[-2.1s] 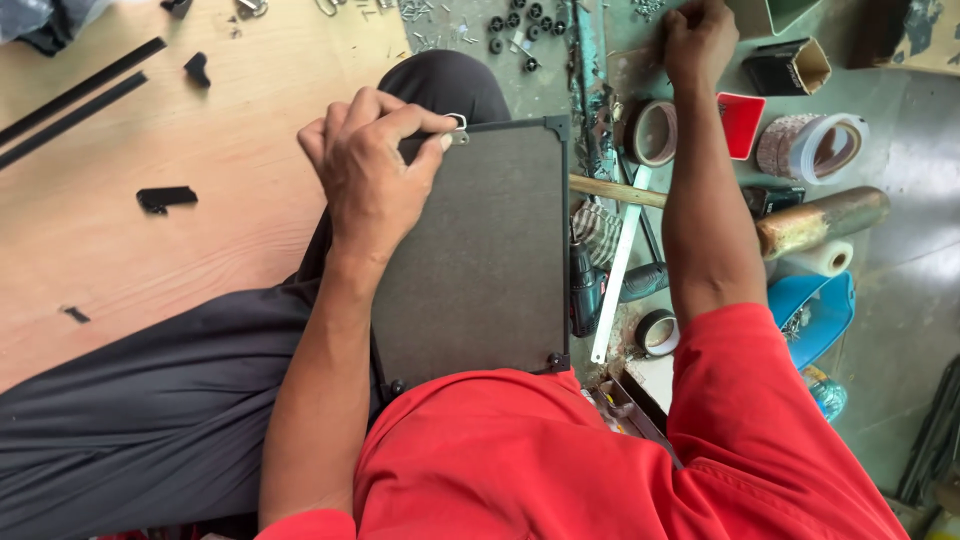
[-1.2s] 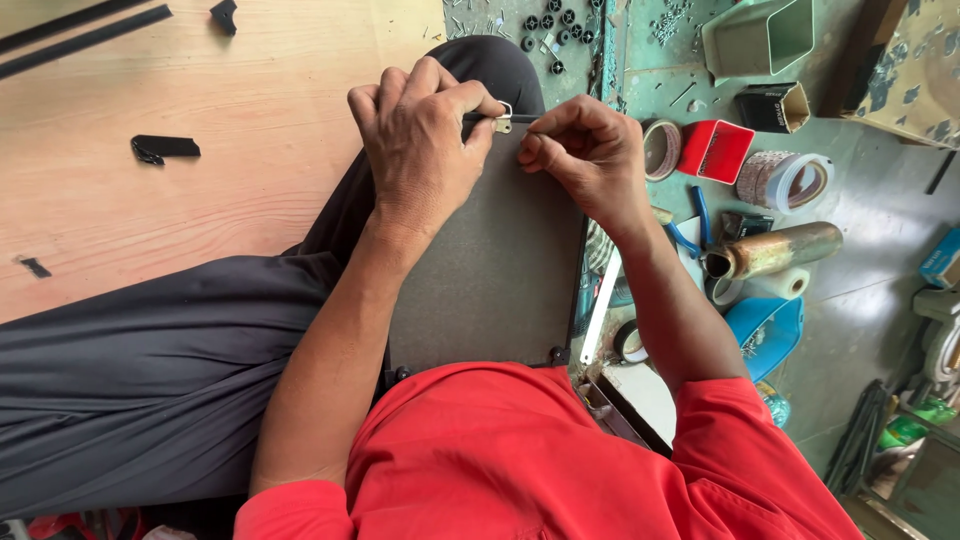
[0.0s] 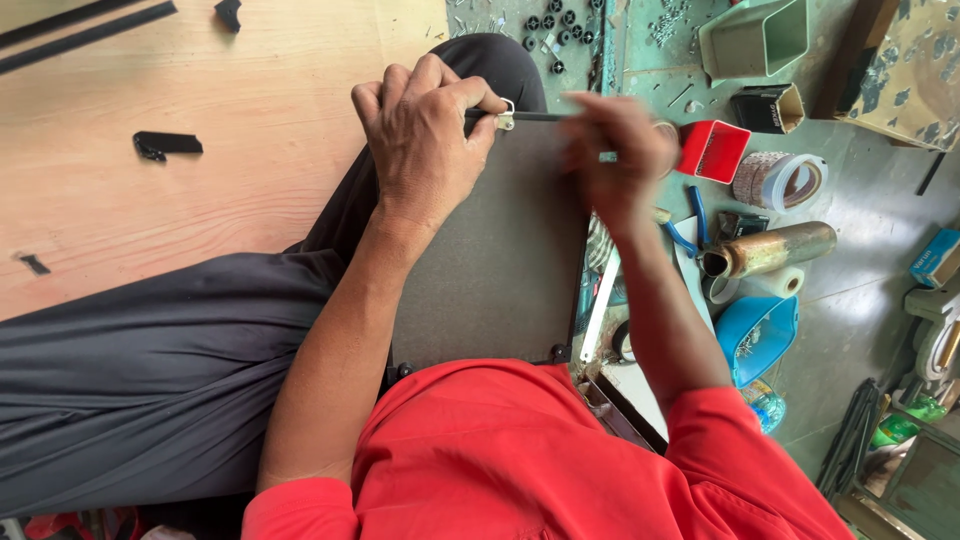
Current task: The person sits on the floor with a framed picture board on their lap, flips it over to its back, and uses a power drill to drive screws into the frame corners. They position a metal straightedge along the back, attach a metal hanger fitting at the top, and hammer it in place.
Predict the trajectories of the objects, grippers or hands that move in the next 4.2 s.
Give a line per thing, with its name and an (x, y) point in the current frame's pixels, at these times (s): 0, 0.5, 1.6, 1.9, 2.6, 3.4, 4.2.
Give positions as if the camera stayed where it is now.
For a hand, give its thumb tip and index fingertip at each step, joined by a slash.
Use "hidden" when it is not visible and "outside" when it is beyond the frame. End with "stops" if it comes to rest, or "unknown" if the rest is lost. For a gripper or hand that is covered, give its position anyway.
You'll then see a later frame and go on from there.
cordless power drill: (586, 297) (586, 297) (586, 297) (613, 293) (708, 279) (674, 163) (660, 147)
wooden-handled hammer: (657, 214) (619, 193) (639, 165) (675, 178) stops
right hand: (583, 123)/(587, 102) (617, 212)/(623, 178) (632, 209)/(640, 178) (614, 323)/(605, 287) (672, 312)/(683, 280) (661, 215)/(663, 162) (661, 199)/(662, 159)

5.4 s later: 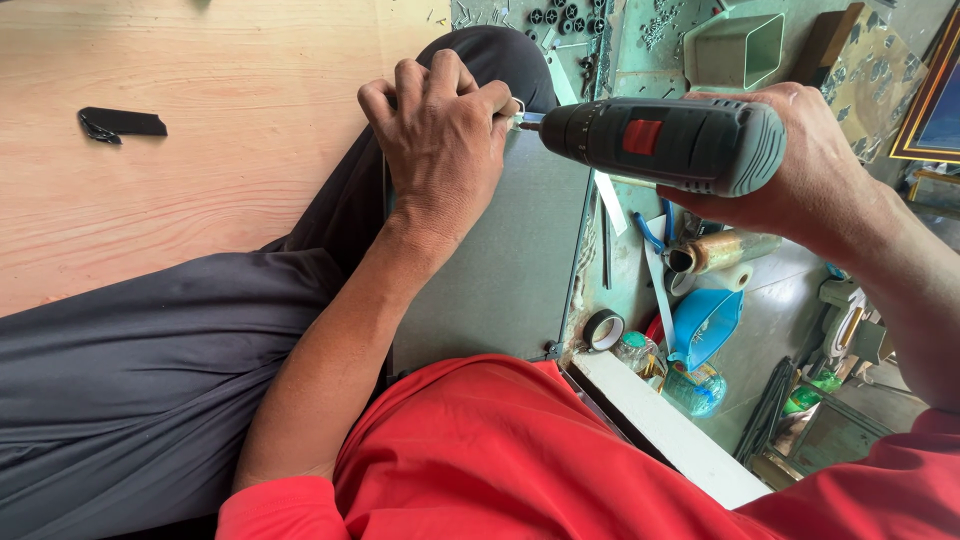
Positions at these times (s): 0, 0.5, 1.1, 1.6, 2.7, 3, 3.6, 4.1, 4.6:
cordless power drill: (660, 144) (688, 235) (611, 317) stops
wooden-handled hammer: (704, 195) (704, 195) (704, 195) (697, 211) (753, 218) (778, 221) stops
metal straightedge: (605, 187) (605, 187) (605, 187) (651, 205) (612, 233) stops
left hand: (511, 120)/(504, 107) (517, 123)/(514, 109) (524, 125)/(530, 103) (525, 130)/(533, 107) (517, 149)/(537, 107) (516, 146)/(534, 107) (512, 145)/(532, 88) (510, 142)/(528, 88) (537, 109)/(535, 112)
right hand: (674, 191)/(671, 138) (649, 244)/(675, 220) (598, 189)/(627, 152) (630, 206)/(643, 196) (624, 98)/(634, 81) (550, 123)/(566, 113) (540, 125)/(553, 116) (537, 133)/(548, 116) (637, 125)/(653, 103)

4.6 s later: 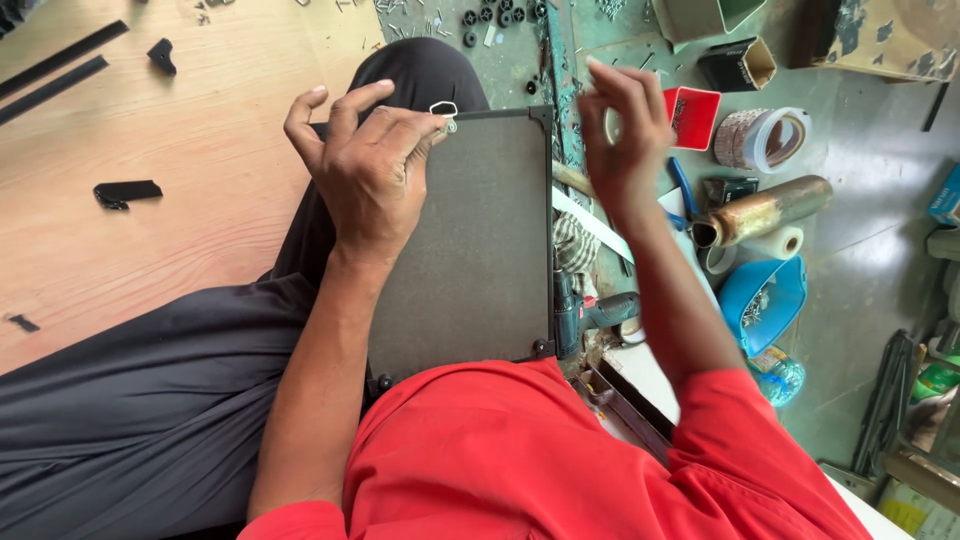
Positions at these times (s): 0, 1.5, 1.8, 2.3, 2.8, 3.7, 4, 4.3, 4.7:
metal ring hanger: (444, 117) (444, 117) (444, 117) (444, 117) (444, 117) (465, 115) (460, 104) stops
wooden-handled hammer: (576, 180) (632, 151) (585, 125) (600, 172) stops
long steel nail: (444, 129) hidden (437, 135) (300, 128) (185, 122) stops
small screw: hidden hidden hidden hidden hidden (447, 129) (439, 129) (431, 128) (420, 127)
left hand: (442, 120)/(439, 123) (426, 146)/(429, 144) (429, 132)/(424, 130) (203, 105)/(193, 92) (175, 122)/(137, 114) (455, 173)/(444, 107) (460, 169)/(431, 82) (460, 169)/(425, 82) (459, 170)/(421, 83)
right hand: (575, 110)/(580, 85) (655, 181)/(656, 160) (601, 155)/(603, 134) (617, 20)/(621, 13) outside (456, 139)/(451, 119) (452, 138)/(445, 121) (455, 141)/(440, 122) (579, 108)/(576, 80)

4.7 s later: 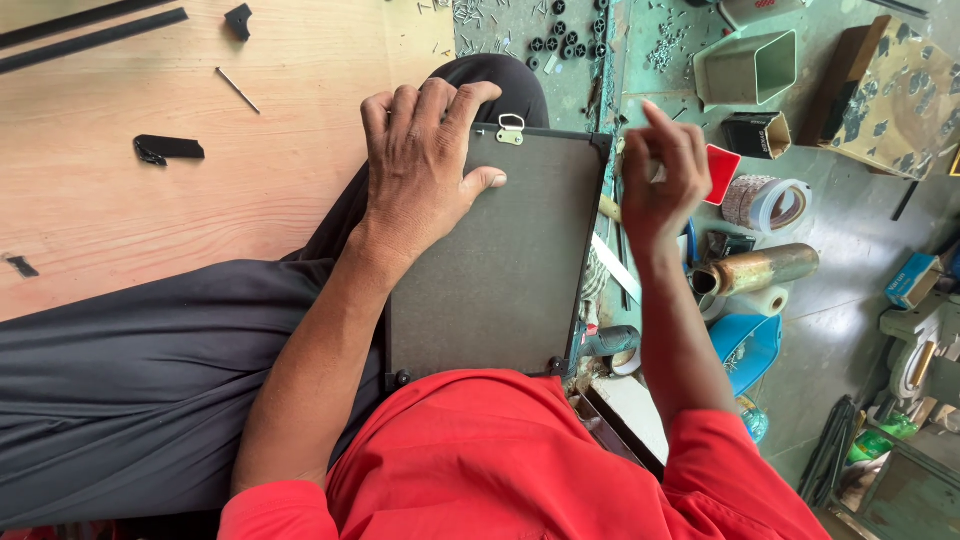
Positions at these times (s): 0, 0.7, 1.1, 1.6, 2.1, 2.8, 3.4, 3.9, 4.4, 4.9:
black framed picture board: (487, 255) (493, 288) (482, 248) (504, 249) (500, 242) (496, 243) (496, 243) (489, 248) stops
small screw: (480, 133) hidden hidden hidden (546, 129) (519, 125) (496, 121) (521, 122) (546, 123) (518, 124)
left hand: (506, 181)/(492, 92) (501, 189)/(481, 84) (487, 177)/(478, 78) (490, 176)/(495, 110) (515, 169)/(512, 82) (508, 167)/(508, 96) (506, 169)/(498, 94) (501, 170)/(488, 84) (497, 171)/(509, 107) (502, 171)/(498, 89)
right hand: (626, 142)/(631, 116) (489, 130)/(475, 109) (483, 118)/(490, 111) (551, 132)/(551, 133) (549, 133)/(551, 125) (519, 142)/(523, 119) (627, 164)/(631, 144) (496, 132)/(500, 116) (553, 125)/(560, 119) (524, 128)/(528, 122)

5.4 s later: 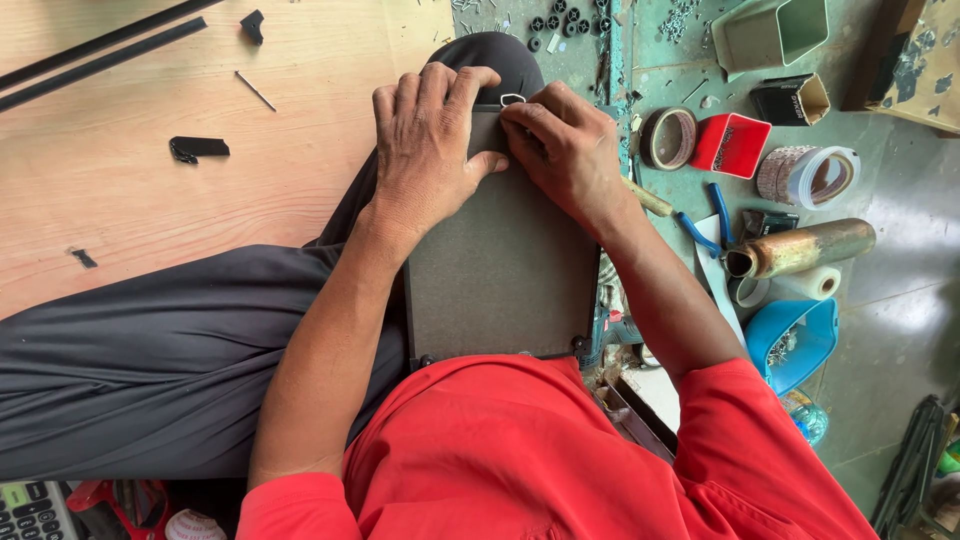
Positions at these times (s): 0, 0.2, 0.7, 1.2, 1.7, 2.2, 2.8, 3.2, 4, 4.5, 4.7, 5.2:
cordless power drill: (612, 333) (612, 333) (612, 333) (612, 333) (612, 333) (612, 333) (612, 333) (612, 333) (677, 271) (604, 169) (590, 141) (582, 113)
wooden-handled hammer: (646, 198) (646, 198) (646, 198) (646, 198) (617, 185) (653, 125) (684, 138) (635, 203) (620, 216) stops
left hand: (506, 165)/(491, 78) (506, 165)/(490, 77) (504, 165)/(489, 78) (505, 167)/(490, 76) (505, 168)/(484, 73) (502, 167)/(473, 56) (495, 163)/(509, 78) (500, 169)/(511, 107) (511, 169)/(506, 88) (510, 169)/(509, 101) (509, 169)/(513, 113) (510, 168)/(515, 110)
right hand: (507, 126)/(508, 112) (508, 127)/(507, 112) (509, 135)/(504, 112) (521, 129)/(516, 110) (616, 200)/(623, 151) (657, 171)/(668, 132) (689, 182)/(706, 153) (643, 269)/(643, 256) (680, 299)/(684, 269) (661, 204)/(660, 161) (650, 181)/(638, 141) (638, 173)/(630, 127)

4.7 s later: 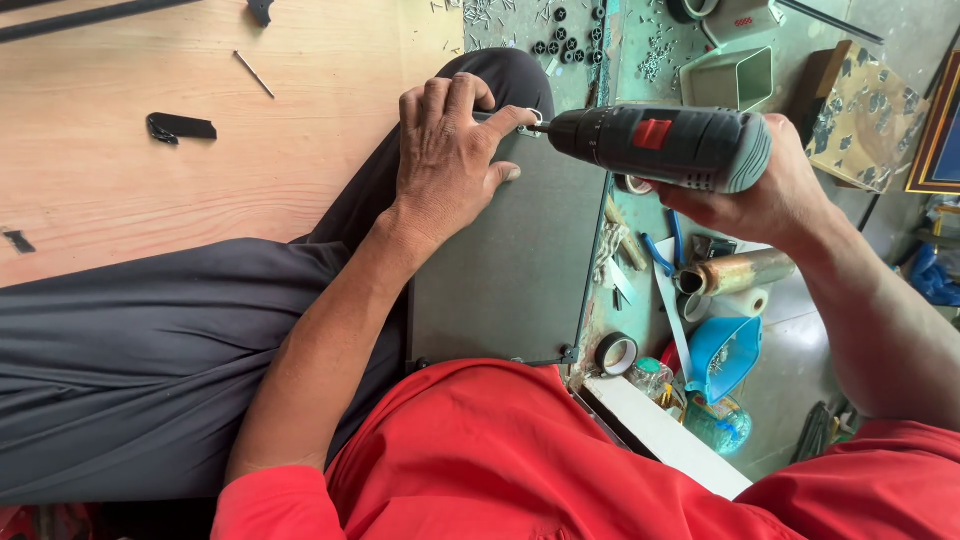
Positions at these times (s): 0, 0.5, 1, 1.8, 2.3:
cordless power drill: (660, 145) (648, 119) (633, 113) (678, 183) (616, 269)
left hand: (517, 174)/(531, 120) (518, 173)/(532, 118) (521, 174)/(516, 84) (524, 157)/(508, 86) (523, 154)/(536, 129)
right hand: (660, 193)/(650, 156) (653, 185)/(647, 143) (649, 176)/(667, 128) (642, 208)/(657, 179) (629, 204)/(634, 179)

